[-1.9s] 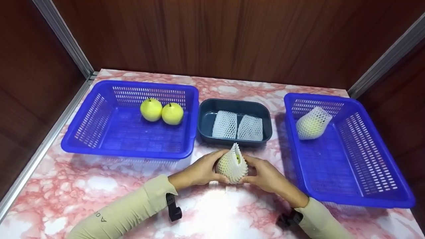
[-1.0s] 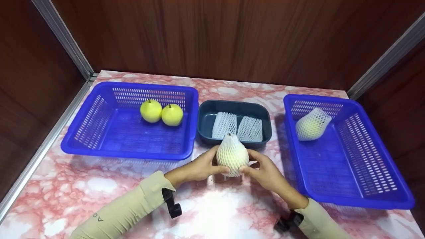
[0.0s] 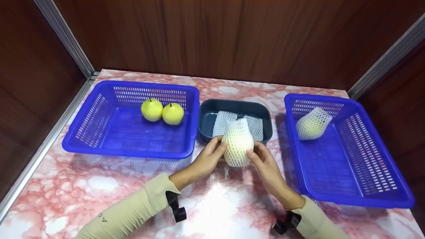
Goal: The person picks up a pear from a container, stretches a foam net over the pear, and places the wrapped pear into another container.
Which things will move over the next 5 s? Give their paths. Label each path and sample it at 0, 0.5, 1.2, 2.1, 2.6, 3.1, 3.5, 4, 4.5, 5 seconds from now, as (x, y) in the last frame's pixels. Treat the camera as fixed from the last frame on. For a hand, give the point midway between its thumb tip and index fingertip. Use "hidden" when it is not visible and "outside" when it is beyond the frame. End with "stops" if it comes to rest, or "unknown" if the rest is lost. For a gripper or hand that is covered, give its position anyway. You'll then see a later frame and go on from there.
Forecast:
yellow pear wrapped in white foam net: (238, 143) (241, 140) (242, 141) (236, 140) (236, 143) (237, 150) (241, 154) (257, 157) (291, 138) (322, 115)
left hand: (232, 139) (232, 140) (232, 139) (231, 137) (232, 140) (236, 148) (239, 150) (240, 137) (254, 143) (285, 160)
right hand: (250, 144) (255, 141) (255, 139) (250, 143) (245, 143) (243, 148) (246, 151) (257, 159) (290, 142) (319, 116)

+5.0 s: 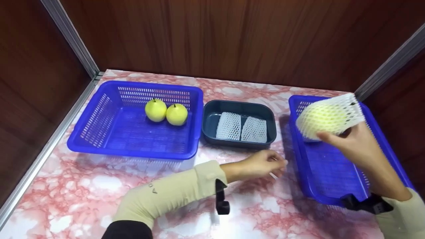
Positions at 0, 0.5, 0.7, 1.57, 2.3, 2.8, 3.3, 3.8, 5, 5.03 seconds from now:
yellow pear wrapped in white foam net: (327, 118) (355, 101) (366, 101) (345, 122) (342, 122) (341, 122) (340, 124) (337, 131) stops
left hand: (289, 162) (309, 172) (310, 173) (309, 174) (310, 174) (309, 173) (310, 174) (309, 172) (255, 116) (255, 116)
right hand: (324, 119) (357, 100) (366, 98) (349, 123) (345, 126) (350, 123) (355, 118) (357, 114) (326, 104) (326, 104)

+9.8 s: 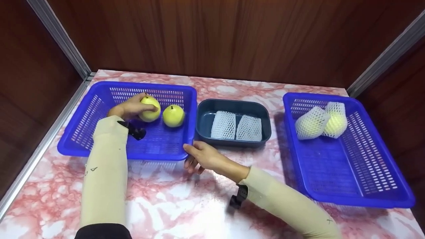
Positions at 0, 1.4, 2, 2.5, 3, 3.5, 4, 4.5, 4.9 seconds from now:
yellow pear: (149, 109) (134, 96) (141, 95) (159, 115) (191, 140) (204, 145) (212, 151) (226, 164) (230, 168)
left hand: (160, 104) (141, 82) (149, 83) (167, 105) (199, 131) (207, 137) (215, 143) (229, 160) (233, 165)
right hand: (187, 148) (187, 149) (200, 143) (213, 131) (219, 122) (215, 126) (217, 146) (230, 160) (233, 165)

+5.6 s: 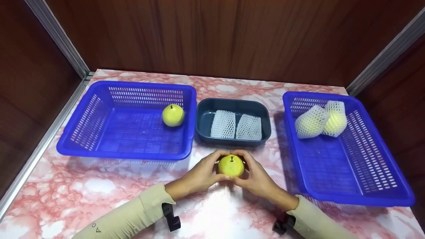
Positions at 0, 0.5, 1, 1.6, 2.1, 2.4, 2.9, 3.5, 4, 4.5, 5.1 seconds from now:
left hand: (234, 164) (234, 163) (235, 164) (236, 166) (236, 166) (237, 159) (237, 124) (230, 89) (227, 105) (225, 114) (227, 117)
right hand: (234, 164) (235, 163) (243, 156) (262, 142) stops

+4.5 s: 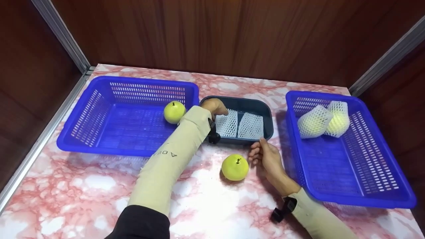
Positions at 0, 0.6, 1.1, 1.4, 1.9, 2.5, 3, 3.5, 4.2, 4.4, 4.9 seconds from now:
white foam net sleeve: (226, 123) (228, 121) (230, 118) (229, 116) (232, 113) (231, 115) (226, 122) (235, 134) (237, 137) (239, 128) (259, 137)
left hand: (227, 112) (228, 115) (231, 109) (231, 108) (235, 104) (234, 105) (233, 111) (245, 122) (248, 117) (248, 102) (256, 112)
right hand: (261, 141) (261, 140) (261, 140) (260, 140) (261, 140) (265, 146) (264, 156) (265, 119) (258, 118) (261, 112) (263, 111)

